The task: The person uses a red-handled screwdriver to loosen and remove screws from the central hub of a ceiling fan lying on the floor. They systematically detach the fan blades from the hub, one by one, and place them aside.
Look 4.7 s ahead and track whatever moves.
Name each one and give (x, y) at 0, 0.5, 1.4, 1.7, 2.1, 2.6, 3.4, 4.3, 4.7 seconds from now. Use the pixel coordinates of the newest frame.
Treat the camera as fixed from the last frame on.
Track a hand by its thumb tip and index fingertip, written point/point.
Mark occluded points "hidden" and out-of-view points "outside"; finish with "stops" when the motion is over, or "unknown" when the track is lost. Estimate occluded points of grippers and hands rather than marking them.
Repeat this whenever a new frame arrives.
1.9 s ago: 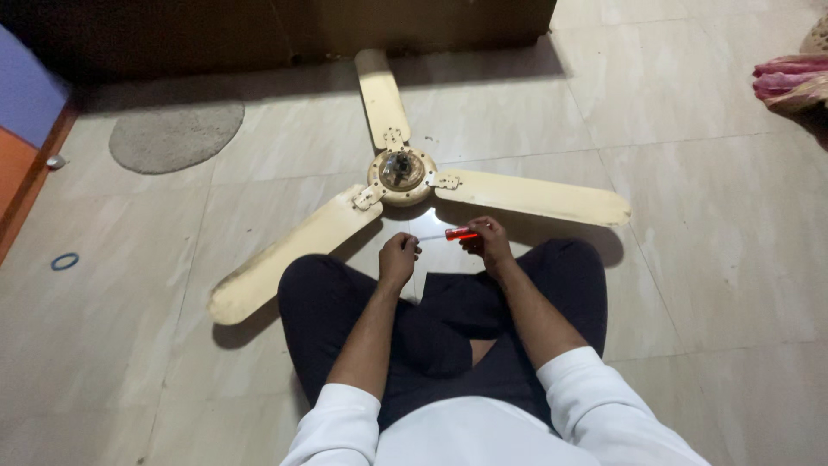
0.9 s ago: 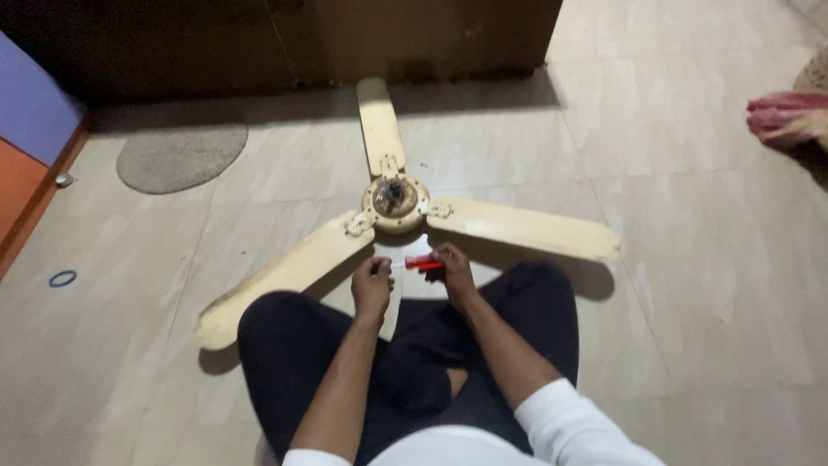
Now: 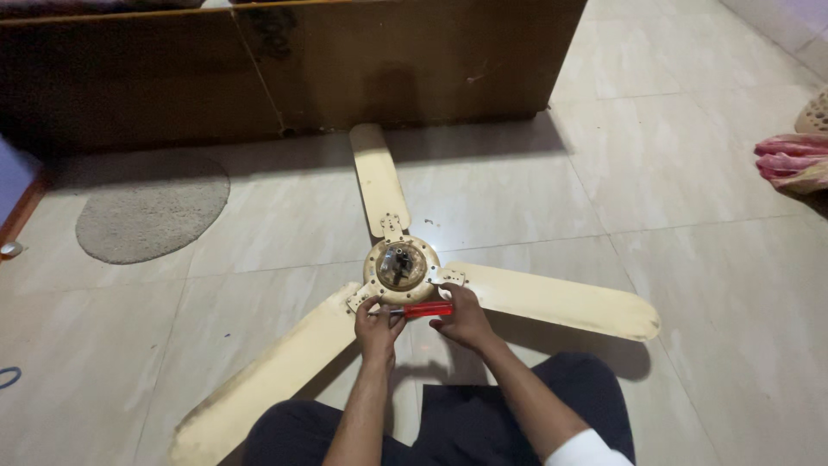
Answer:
red-handled screwdriver: (413, 311) (403, 313) (411, 332) (417, 331) (411, 331) (434, 308) (439, 269) (421, 279) (422, 279)
cream three-blade ceiling fan: (401, 268) (393, 264) (414, 310) (420, 312) (415, 312) (421, 323) (421, 323) (413, 328) (417, 329)
left hand: (386, 306)/(379, 298) (374, 305)/(362, 299) (380, 313)/(368, 305) (385, 314)/(374, 306) (386, 313)/(377, 304) (402, 302)/(402, 300) (418, 291)/(418, 286) (421, 291)/(427, 281) (423, 293)/(427, 282)
right hand: (431, 325)/(443, 286) (417, 298)/(412, 241) (434, 336)/(437, 286) (434, 336)/(442, 289) (439, 342)/(442, 294) (439, 316)/(439, 294) (438, 265)/(444, 261) (415, 264)/(432, 262) (429, 271)/(417, 266)

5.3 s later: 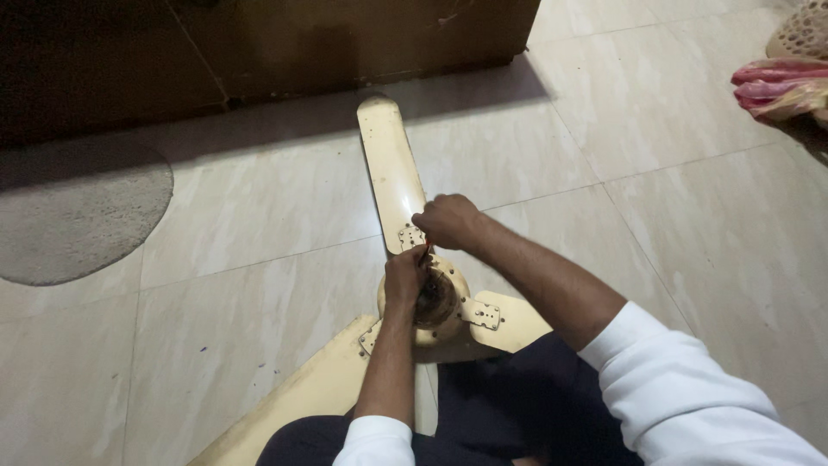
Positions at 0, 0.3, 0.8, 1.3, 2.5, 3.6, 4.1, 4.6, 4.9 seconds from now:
right hand: (431, 232)/(426, 228) (418, 248)/(407, 241) (425, 230)/(423, 224) (410, 209)/(425, 198) (417, 247)/(405, 226) (428, 240)/(421, 237) (427, 236)/(423, 228) (418, 227)/(426, 215) (442, 231)/(429, 237)

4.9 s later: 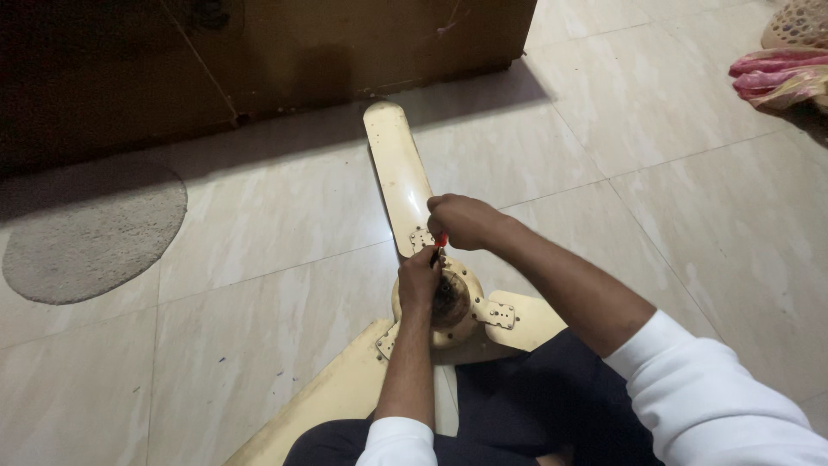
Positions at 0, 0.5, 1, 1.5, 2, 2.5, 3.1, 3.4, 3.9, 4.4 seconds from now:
red-handled screwdriver: (440, 242) (486, 243) stops
left hand: (442, 257)/(437, 249) (445, 258)/(439, 250) (446, 256)/(447, 256) (448, 254)/(446, 257) (444, 260)/(442, 261) (446, 257)/(444, 258) (445, 256)/(444, 258) (449, 262)/(446, 260) (445, 260)/(444, 266) (451, 262)/(450, 263)
right hand: (455, 234)/(442, 240) (512, 252)/(506, 239) stops

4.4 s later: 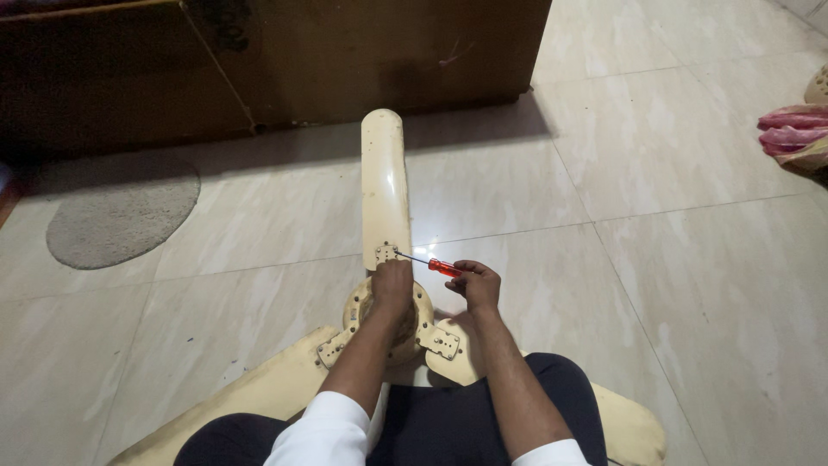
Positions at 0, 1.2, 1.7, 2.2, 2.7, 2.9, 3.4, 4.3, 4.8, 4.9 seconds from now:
red-handled screwdriver: (437, 265) (476, 245) (473, 245) (432, 261) (377, 261) (381, 264) (375, 265) (363, 282) stops
cream three-blade ceiling fan: (391, 317) (391, 317) (391, 317) (391, 317) (391, 317) (391, 317) (378, 319) (360, 323) (353, 326) (354, 327)
left hand: (401, 277)/(401, 278) (458, 281)/(459, 281) (450, 284)/(453, 274) (364, 285)/(359, 271) (361, 290)/(362, 274) (366, 288)/(365, 277) (369, 283)/(370, 281) stops
right hand: (459, 277)/(455, 265) (491, 263)/(492, 253) (491, 263)/(490, 253) (452, 256)/(452, 251) (388, 248)/(394, 247) (374, 251)/(385, 249) (365, 253)/(377, 250) (341, 260)/(358, 253) (353, 269)/(345, 262) (348, 270)/(339, 265)

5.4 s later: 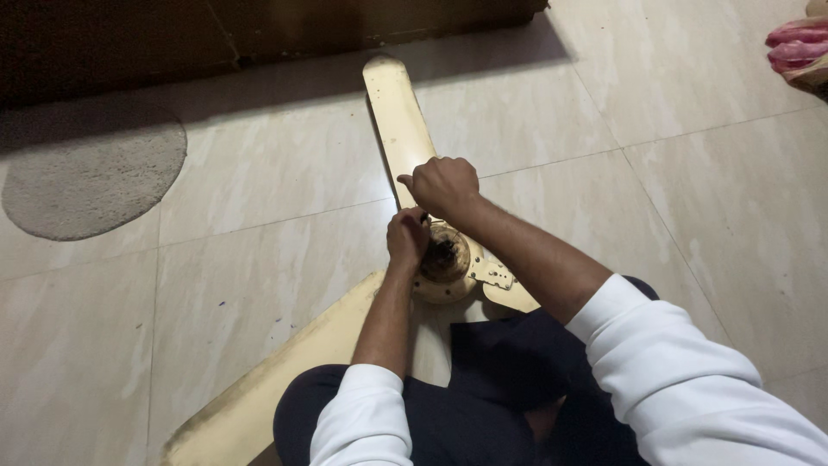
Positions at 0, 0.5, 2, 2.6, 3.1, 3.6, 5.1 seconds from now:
left hand: (426, 216)/(426, 215) (429, 212)/(421, 212) (430, 205)/(430, 196) (431, 204)/(431, 197) (429, 195)/(426, 194) (432, 199)/(431, 192) (436, 202)/(430, 188)
right hand: (399, 183)/(434, 196) (406, 206)/(401, 191) (424, 204)/(407, 186) (425, 197)/(428, 184) (427, 199)/(414, 183) (418, 208)/(413, 187) (434, 197)/(426, 192)

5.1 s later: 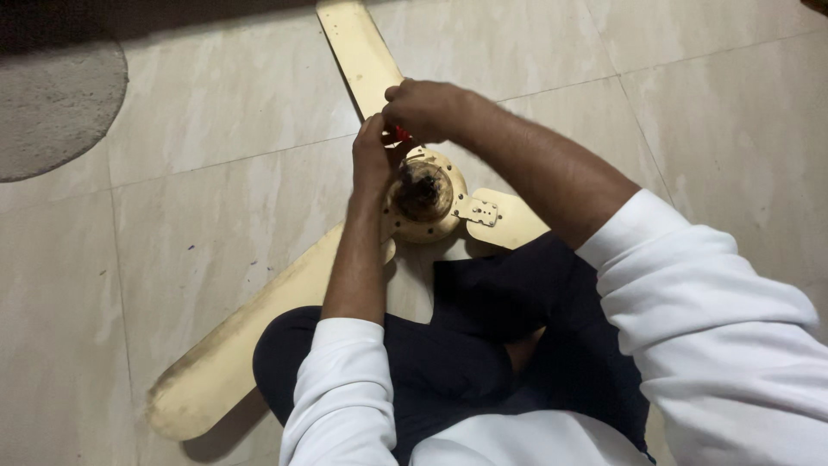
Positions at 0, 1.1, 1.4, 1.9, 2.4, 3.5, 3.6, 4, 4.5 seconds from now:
right hand: (407, 131)/(398, 126) (397, 113)/(405, 103) (422, 115)/(409, 120) (400, 124)/(410, 119) (404, 140)/(389, 119) (397, 131)/(394, 116) (405, 126)/(399, 115) (419, 123)/(399, 113) (398, 120)/(402, 107)

